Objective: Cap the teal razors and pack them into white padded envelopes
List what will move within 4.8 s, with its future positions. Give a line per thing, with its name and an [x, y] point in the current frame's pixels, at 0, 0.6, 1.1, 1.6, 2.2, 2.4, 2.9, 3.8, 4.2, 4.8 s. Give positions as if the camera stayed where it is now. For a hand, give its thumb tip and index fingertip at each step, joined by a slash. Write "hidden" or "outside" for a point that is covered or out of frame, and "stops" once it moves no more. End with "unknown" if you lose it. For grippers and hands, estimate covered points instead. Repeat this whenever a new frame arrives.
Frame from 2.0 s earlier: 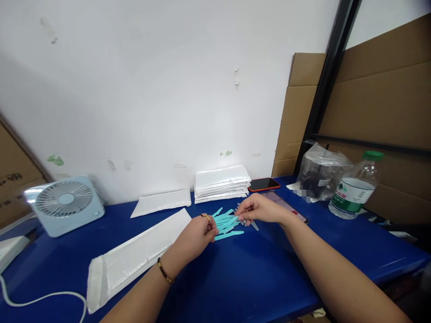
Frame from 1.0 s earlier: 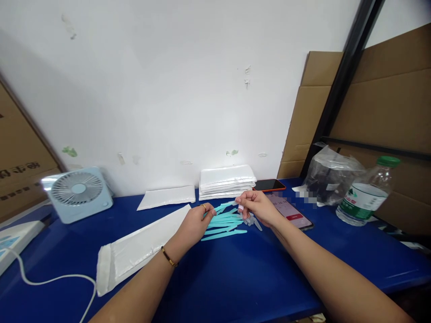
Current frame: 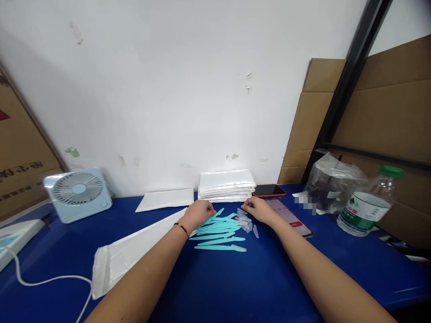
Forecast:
teal razor: hidden hidden hidden hidden [228, 270] [222, 281] stops
teal razor: hidden hidden hidden hidden [229, 256] [229, 264] stops
left hand: [216, 213]/[213, 216] [213, 215]/[213, 215] [212, 253]/[215, 258] [215, 255]/[218, 261] [233, 289]/[241, 272] [228, 270]/[234, 256] [217, 246]/[216, 248] [210, 236]/[210, 239] [210, 235]/[211, 238] [215, 238]/[214, 241]
right hand: [244, 207]/[245, 209] [244, 212]/[244, 212] [243, 244]/[241, 246] [240, 252]/[238, 255] [262, 228]/[254, 229] [260, 234]/[255, 235] [255, 236]/[251, 237] [253, 237]/[246, 238] [246, 234]/[239, 235] [242, 238]/[235, 239]

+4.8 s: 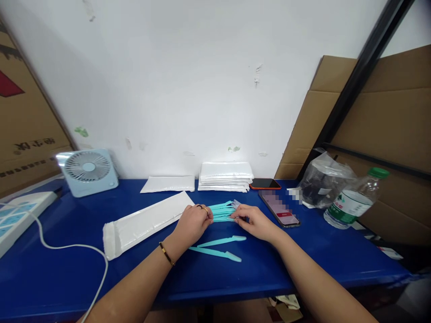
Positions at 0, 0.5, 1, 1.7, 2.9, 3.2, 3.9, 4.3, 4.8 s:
left hand: [212, 218]/[211, 221] [213, 220]/[211, 219] [211, 210]/[207, 214] [215, 214]/[212, 218] [214, 212]/[211, 218] [210, 209]/[212, 207] [206, 205]/[206, 207] [205, 206]/[205, 207] [210, 211]/[209, 212]
right hand: [236, 220]/[230, 221] [240, 214]/[235, 216] [239, 211]/[236, 212] [242, 210]/[238, 212] [236, 213]/[234, 215] [240, 208]/[240, 210] [243, 208]/[237, 206] [239, 202]/[238, 203] [233, 206]/[232, 208]

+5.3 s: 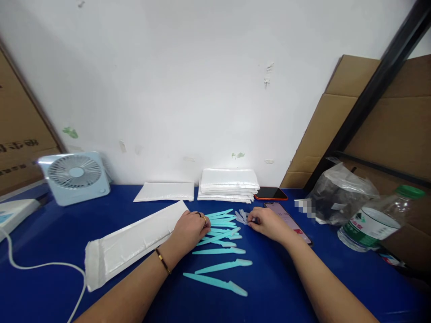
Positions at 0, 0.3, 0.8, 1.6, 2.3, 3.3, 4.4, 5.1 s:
left hand: [210, 227]/[208, 230] [208, 230]/[207, 233] [208, 225]/[206, 227] [206, 223]/[205, 223] [206, 216]/[206, 221] [208, 212]/[209, 224] [210, 228]/[208, 229] [210, 224]/[208, 227]
right hand: [252, 223]/[250, 224] [252, 224]/[249, 225] [246, 225]/[243, 226] [253, 220]/[246, 220] [246, 213]/[244, 214] [251, 209]/[246, 209] [241, 220]/[243, 220] [239, 226]/[240, 227]

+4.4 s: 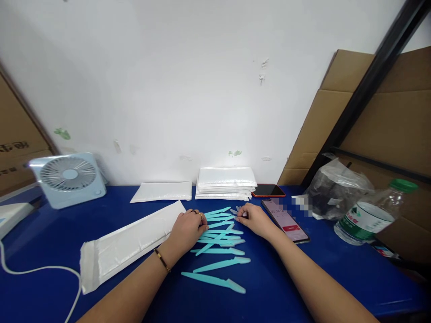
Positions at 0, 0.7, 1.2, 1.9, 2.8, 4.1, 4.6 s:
left hand: [208, 227]/[206, 228] [207, 223]/[206, 226] [206, 221]/[206, 222] [204, 221]/[199, 227] [204, 219]/[205, 218] [217, 229]/[216, 215] [216, 230]/[215, 215]
right hand: [239, 218]/[240, 218] [237, 224]/[238, 225] [237, 212]/[238, 212] [242, 217]/[243, 218] [246, 209]/[246, 210] [249, 214]/[241, 214] [250, 212]/[245, 209]

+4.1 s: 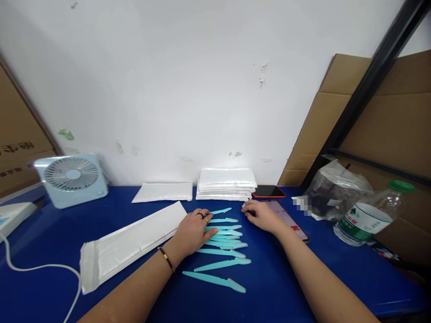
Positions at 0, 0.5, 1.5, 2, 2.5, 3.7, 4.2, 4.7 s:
bunch of teal razors: [223, 240] [223, 240] [225, 282] [228, 284] [229, 277] [232, 266] [220, 251] [237, 245]
left hand: [218, 229]/[216, 215] [216, 230]/[215, 215] [219, 289]/[221, 241] [217, 259]/[217, 248] [222, 250]/[224, 235] [239, 229]/[233, 217] [235, 230]/[229, 233] [238, 243]/[231, 239]
right hand: [249, 214]/[241, 214] [250, 213]/[244, 210] [235, 276]/[223, 243] [235, 269]/[227, 249] [240, 244]/[232, 236] [222, 212]/[210, 209] [217, 216]/[216, 194] [224, 211]/[226, 212]

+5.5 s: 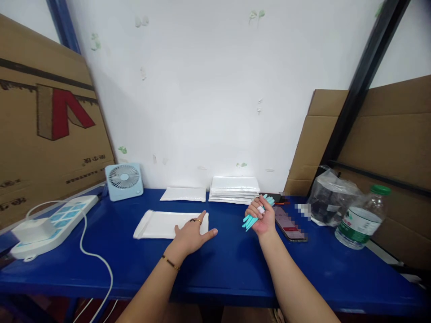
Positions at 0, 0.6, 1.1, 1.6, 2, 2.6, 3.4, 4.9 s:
white padded envelope: [171, 224] [191, 247] [212, 227] [216, 220] [216, 209] [226, 209] [230, 250] [231, 174]
bunch of teal razors: [258, 213] [256, 213] [254, 209] [253, 201] [235, 182] hidden hidden hidden
left hand: [214, 230]/[204, 212] [206, 255]/[196, 219] [212, 236]/[225, 206] [225, 228]/[229, 199] [232, 204]/[222, 183] [239, 199]/[228, 176] [223, 291]/[229, 270] [190, 202]/[190, 194]
right hand: [260, 196]/[263, 207] [258, 196]/[260, 207] [260, 193]/[257, 203] [247, 193]/[244, 200] [220, 192]/[222, 186] [225, 174]/[226, 170] [244, 297]/[245, 294] [249, 174]/[252, 172]

